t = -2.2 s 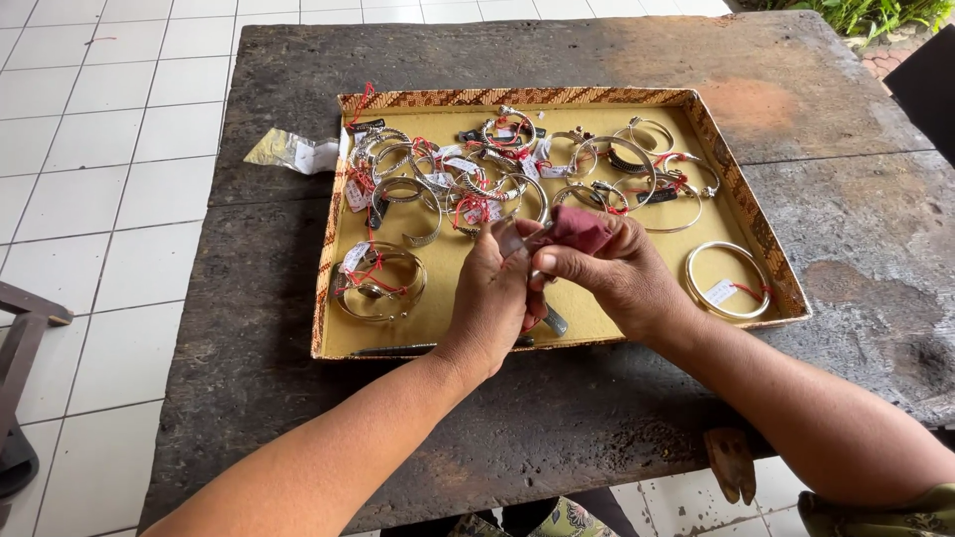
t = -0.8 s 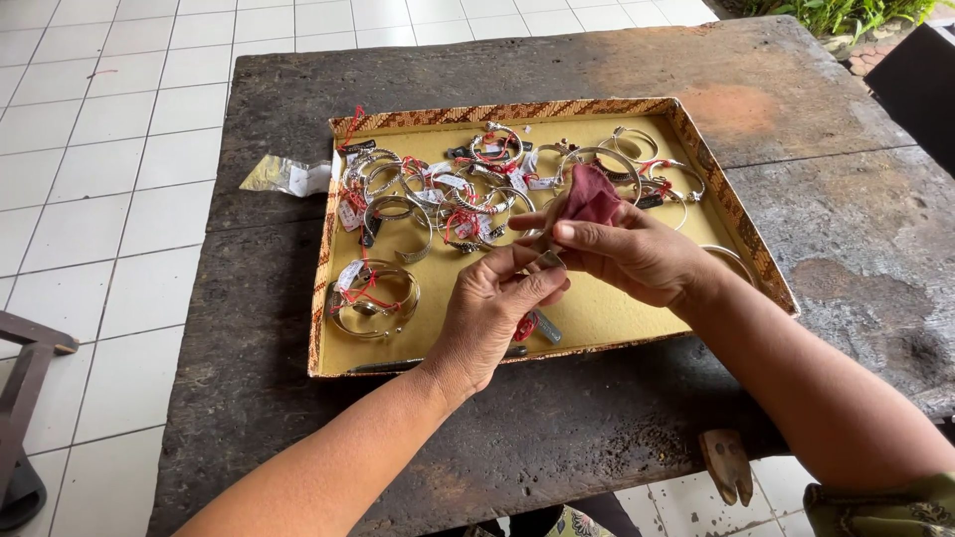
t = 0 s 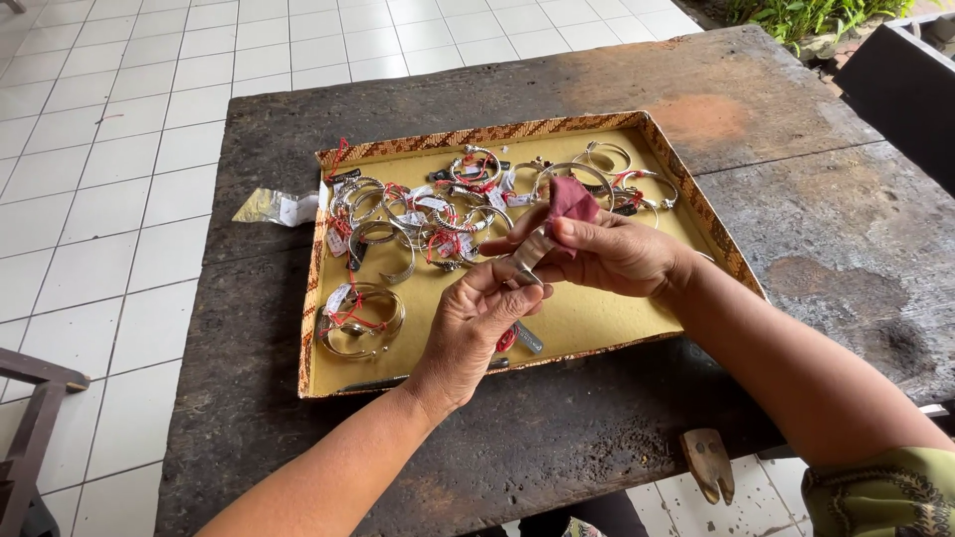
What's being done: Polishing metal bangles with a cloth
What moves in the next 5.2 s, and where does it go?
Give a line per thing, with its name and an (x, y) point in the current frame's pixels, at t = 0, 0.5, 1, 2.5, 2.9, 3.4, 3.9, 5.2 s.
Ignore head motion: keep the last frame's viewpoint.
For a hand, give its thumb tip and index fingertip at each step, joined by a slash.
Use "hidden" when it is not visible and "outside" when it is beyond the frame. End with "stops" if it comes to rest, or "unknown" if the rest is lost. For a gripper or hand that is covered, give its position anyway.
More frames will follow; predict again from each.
wide silver cuff bangle: (531, 254) (544, 264) (532, 270) (548, 271) (547, 267) (555, 275) (541, 272) (539, 280)
maroon polishing cloth: (571, 203) (580, 213) (573, 215) (594, 238) (591, 235) (592, 240) (583, 256) (590, 250)
left hand: (542, 290)/(536, 288) (549, 296)/(542, 294) (536, 285)/(535, 283) (557, 286)/(553, 242) (554, 285)/(550, 239) (522, 267)/(538, 243) (549, 278)/(549, 240) (493, 264)/(525, 243)
right hand: (559, 224)/(516, 233) (567, 238)/(523, 250) (560, 247)/(536, 257) (576, 273)/(551, 260) (583, 277)/(555, 264) (589, 278)/(559, 263) (560, 303)/(562, 285) (555, 295)/(551, 283)

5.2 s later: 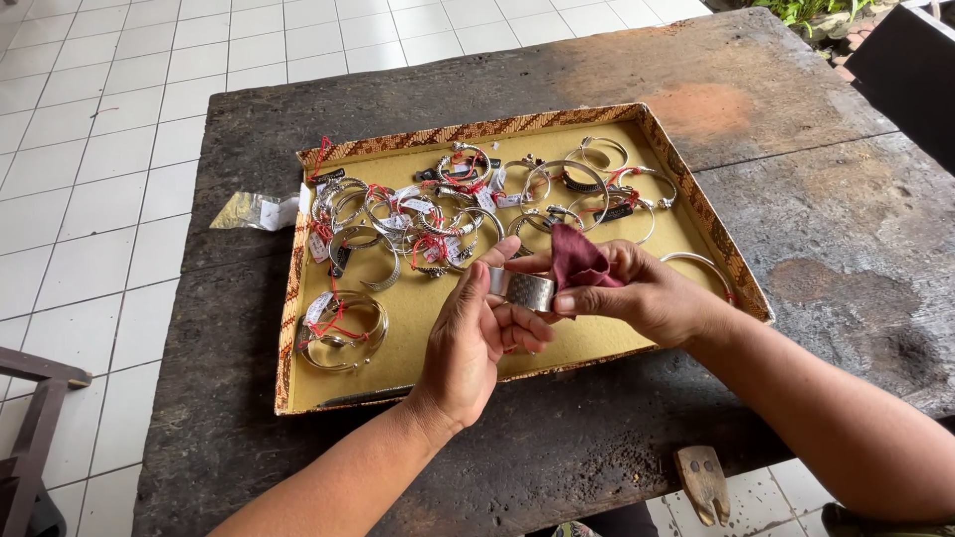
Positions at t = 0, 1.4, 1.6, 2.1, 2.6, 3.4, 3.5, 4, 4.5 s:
maroon polishing cloth: (577, 260) (570, 268) (581, 260) (568, 272) (565, 283) (570, 278) (562, 280) (573, 287) (574, 285)
left hand: (478, 272)/(514, 247) (516, 286)/(525, 244) (481, 276)/(514, 246) (496, 280)/(522, 244) (499, 280)/(536, 249) (490, 272)/(529, 259) (499, 276)/(533, 264) (500, 284)/(517, 252) (522, 281)/(516, 240)
right hand: (540, 308)/(536, 294) (536, 316)/(543, 310) (542, 296)/(520, 276) (529, 326)/(520, 304) (512, 339)/(520, 330) (523, 328)/(533, 335) (518, 339)/(528, 333) (519, 345)/(533, 340) (522, 345)/(557, 318)

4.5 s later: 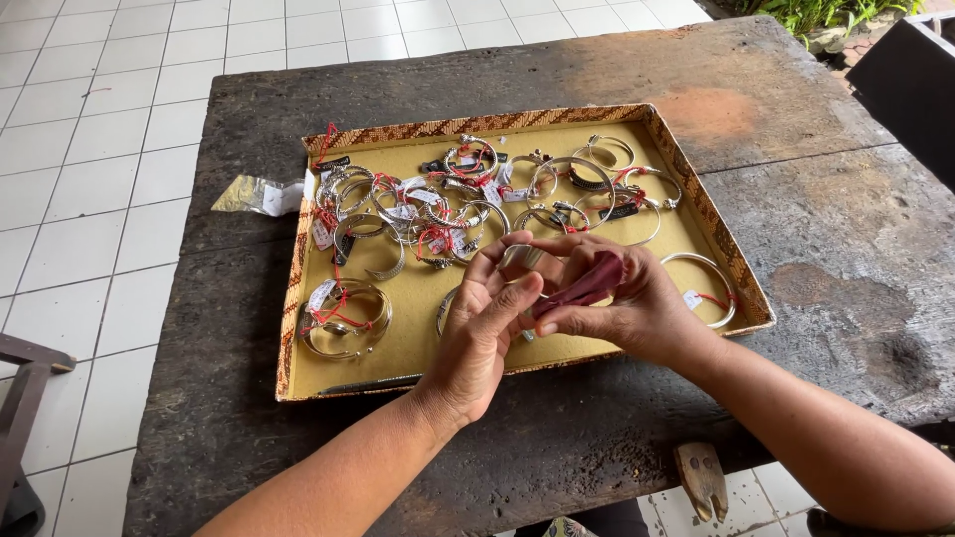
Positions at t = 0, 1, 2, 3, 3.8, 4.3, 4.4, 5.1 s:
wide silver cuff bangle: (524, 274) (536, 295) (537, 286) (541, 292) (560, 269) (546, 272) (555, 280) (560, 332)
maroon polishing cloth: (585, 282) (620, 282) (591, 307) (611, 292) (645, 221) (593, 264) (582, 285) (565, 290)
left hand: (534, 276)/(527, 235) (500, 261)/(549, 259) (518, 268)/(563, 251) (520, 279)/(535, 249) (542, 281)/(553, 254) (536, 297)/(532, 235) (557, 316)/(540, 235) (583, 324)/(573, 290)
right hand: (532, 340)/(567, 315) (554, 340)/(570, 320) (529, 348)/(563, 313) (565, 345)/(570, 274) (602, 233)/(589, 220) (573, 269)/(580, 251) (555, 293)/(566, 280) (546, 287)/(559, 280)

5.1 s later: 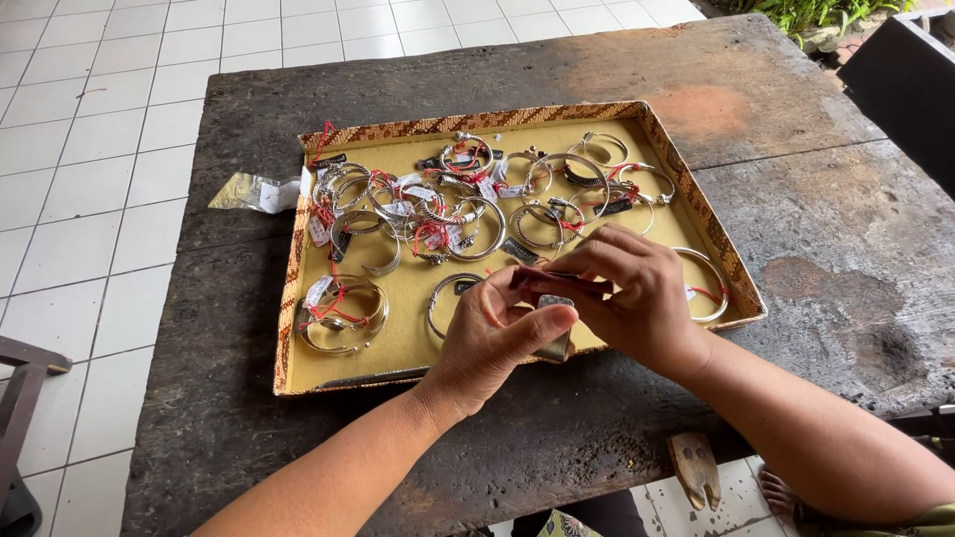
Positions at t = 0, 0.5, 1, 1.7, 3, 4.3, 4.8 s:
wide silver cuff bangle: (554, 324) (563, 318) (605, 320) (556, 298) (566, 272) (538, 263) (532, 279)
maroon polishing cloth: (558, 282) (569, 279) (557, 290) (541, 304) (547, 276) (587, 244) (572, 252)
left hand: (576, 315)/(566, 282) (596, 345)/(580, 270) (582, 329)/(622, 316) (588, 356)/(562, 253) (592, 301)/(568, 233) (512, 250)/(548, 225) (512, 254)/(554, 247)
right hand: (540, 280)/(553, 272) (547, 280)/(567, 257) (558, 338)/(541, 322) (535, 292)/(555, 274) (548, 258)/(553, 246) (590, 230)/(585, 223) (553, 263)/(560, 246)

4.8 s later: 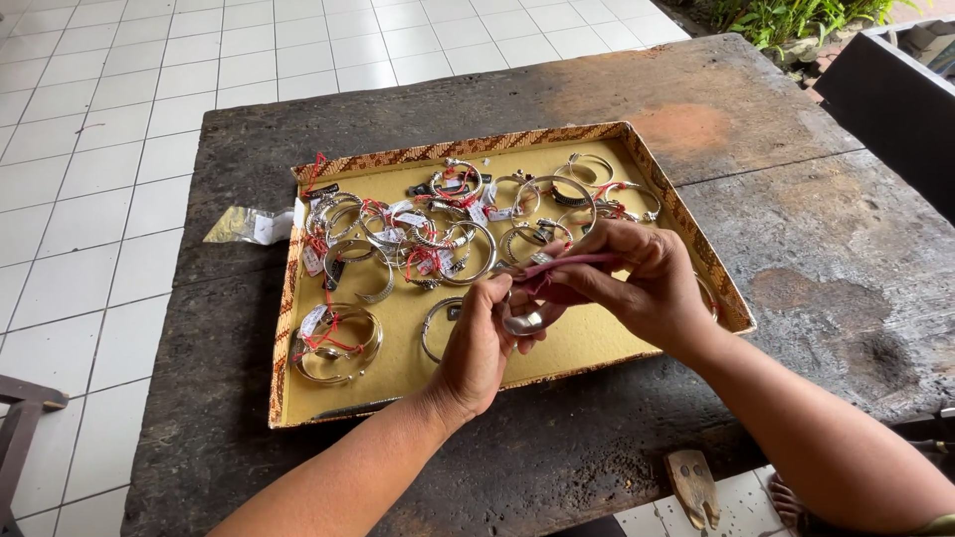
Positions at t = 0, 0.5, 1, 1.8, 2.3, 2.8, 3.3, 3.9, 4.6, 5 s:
wide silver cuff bangle: (524, 301) (554, 288) (555, 318) (587, 300) (585, 321) (556, 327) (532, 286) (518, 272) (549, 265) (517, 239)
maroon polishing cloth: (561, 274) (523, 301) (544, 277) (528, 343) (548, 333) (555, 285) (586, 238) (534, 299) (597, 269) (557, 250)
left hand: (504, 278)/(545, 269) (563, 309)/(549, 246) (559, 307)/(562, 286) (578, 342)/(617, 345) (581, 364)/(590, 290) (561, 313)/(568, 307) (514, 266)/(532, 266) (515, 268)/(507, 235) (514, 273)/(524, 278) (512, 256)/(511, 244)
right hand: (543, 286)/(549, 270) (518, 288)/(540, 267) (550, 274)/(566, 272) (554, 329)/(537, 312) (552, 295)/(579, 308) (555, 273)/(560, 272) (582, 228)/(576, 215) (529, 304)/(525, 301) (596, 255)/(598, 268) (562, 238)/(550, 257)

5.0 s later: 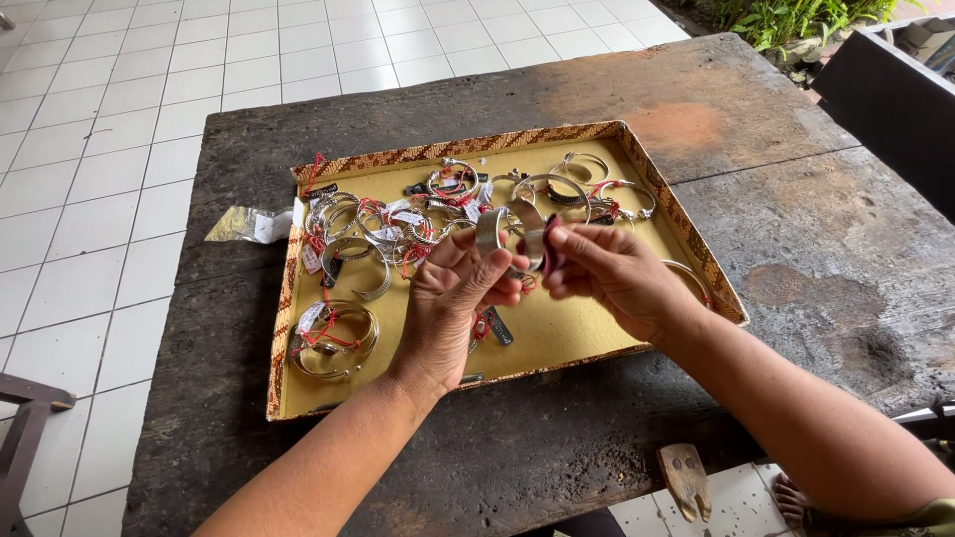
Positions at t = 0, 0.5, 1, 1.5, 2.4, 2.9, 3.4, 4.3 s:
wide silver cuff bangle: (510, 236) (522, 237) (495, 229) (518, 235) (504, 230) (503, 231) (542, 248) (534, 248)
maroon polishing cloth: (551, 246) (536, 249) (516, 210) (533, 221) (516, 240) (527, 235) (562, 243) (574, 245)
left hand: (503, 252)/(503, 240) (526, 274)/(518, 242) (509, 260)/(490, 232) (522, 261)/(510, 262) (518, 262)/(514, 274) (519, 268)/(514, 279) (548, 279)/(539, 285) (531, 266)/(531, 282)
right hand: (555, 234)/(543, 254) (514, 266)/(508, 263) (502, 209)/(497, 234) (542, 205)/(524, 232) (514, 255)/(504, 245) (516, 250)/(514, 260) (561, 199)/(550, 246) (556, 185)/(555, 229)

